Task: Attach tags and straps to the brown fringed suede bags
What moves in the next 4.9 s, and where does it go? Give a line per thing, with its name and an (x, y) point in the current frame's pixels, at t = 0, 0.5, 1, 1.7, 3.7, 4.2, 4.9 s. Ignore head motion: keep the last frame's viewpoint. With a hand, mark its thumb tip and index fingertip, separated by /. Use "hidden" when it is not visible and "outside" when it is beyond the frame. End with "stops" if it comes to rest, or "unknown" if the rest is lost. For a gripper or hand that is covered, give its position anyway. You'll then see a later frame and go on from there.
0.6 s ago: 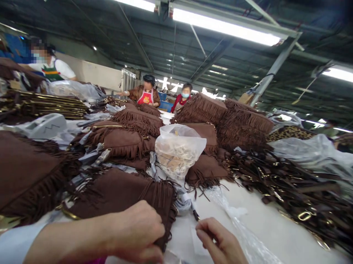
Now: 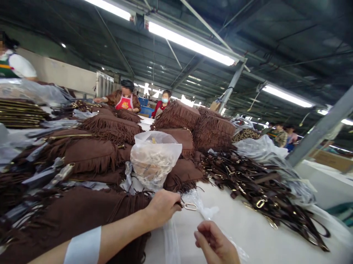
plastic-wrapped strap with gold clasps: (179, 204) (171, 212) (169, 217) outside (182, 228) (192, 244) (199, 238)
left hand: (179, 208)/(178, 207) (181, 199)/(183, 199) (196, 189)/(191, 193) outside (152, 224)/(149, 230) (150, 216)/(147, 225) (150, 216)/(146, 228)
right hand: (195, 227)/(197, 235) (187, 200)/(190, 195) (194, 196)/(193, 191) outside unknown

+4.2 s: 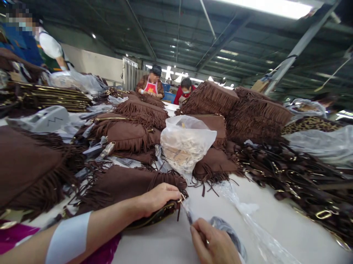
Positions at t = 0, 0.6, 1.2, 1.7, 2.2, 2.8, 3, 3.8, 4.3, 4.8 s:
brown fringed suede bag: (132, 191) (131, 190) (132, 190) (130, 189) (135, 194) (135, 194) (133, 192) (132, 191) (140, 193) (140, 193)
plastic-wrapped strap with gold clasps: (223, 231) (233, 228) (229, 231) (226, 230) (209, 235) (211, 235) (211, 232) (210, 227) (210, 234) (207, 241)
left hand: (184, 197)/(180, 205) (185, 197)/(180, 207) (183, 195)/(181, 204) (182, 187)/(181, 202) (180, 191)/(180, 201) (200, 215)/(201, 215) (198, 207)/(196, 211) (194, 201)/(196, 204) (195, 213)/(198, 205) (177, 219)/(189, 216)
right hand: (193, 225)/(194, 239) (194, 218)/(190, 225) (191, 213)/(189, 223) (187, 210)/(182, 217) (197, 205)/(187, 198) (204, 201)/(196, 178) (201, 197)/(198, 185) (216, 194)/(209, 194) (206, 209)/(201, 215) (202, 209)/(199, 216)

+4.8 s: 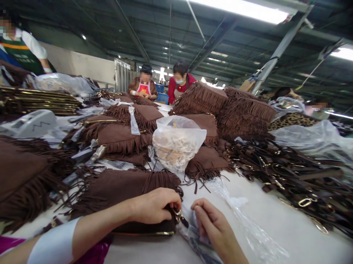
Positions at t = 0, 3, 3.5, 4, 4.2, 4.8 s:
brown fringed suede bag: (130, 194) (135, 192) (136, 194) (135, 194) (139, 194) (136, 192)
plastic-wrapped strap with gold clasps: (196, 236) outside stops
left hand: (169, 218)/(180, 214) (156, 209)/(170, 202) (157, 211)/(170, 203) unknown
right hand: (193, 206)/(190, 213) (162, 216)/(165, 201) (166, 219)/(165, 216) (164, 218)/(164, 211) (164, 213)/(166, 224) (173, 217)/(174, 234)

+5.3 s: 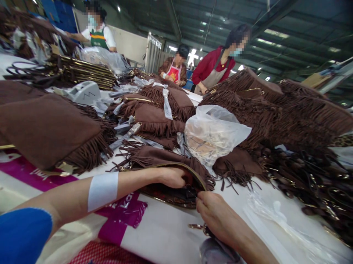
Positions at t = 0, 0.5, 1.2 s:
plastic-wrapped strap with gold clasps: (215, 249) (215, 249) (203, 222)
left hand: (183, 185)/(192, 189) (185, 188)/(191, 190) (195, 198)/(196, 198)
right hand: (201, 200)/(201, 214) (196, 200)/(193, 205) (205, 200)/(198, 201)

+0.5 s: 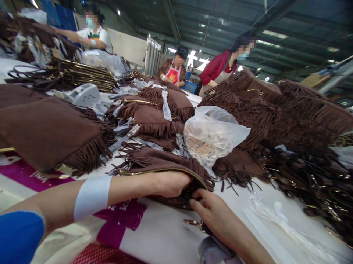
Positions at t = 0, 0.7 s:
plastic-wrapped strap with gold clasps: (214, 249) (201, 224)
left hand: (184, 190)/(190, 191) (194, 199)/(194, 199)
right hand: (194, 202)/(192, 206) (203, 202)/(196, 202)

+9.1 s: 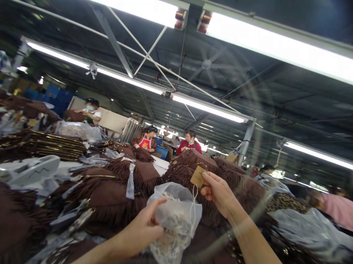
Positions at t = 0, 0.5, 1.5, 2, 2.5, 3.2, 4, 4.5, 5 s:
brown fringed suede bag: (94, 253) (94, 253) (94, 253) outside outside outside outside outside outside
brown paper tag with string: (199, 177) (222, 206) outside outside outside outside outside outside outside
left hand: (158, 236)/(168, 206) (193, 257)/outside outside outside outside outside outside outside outside
right hand: (199, 174)/(200, 179) (225, 203)/(223, 210) outside outside outside outside outside outside outside

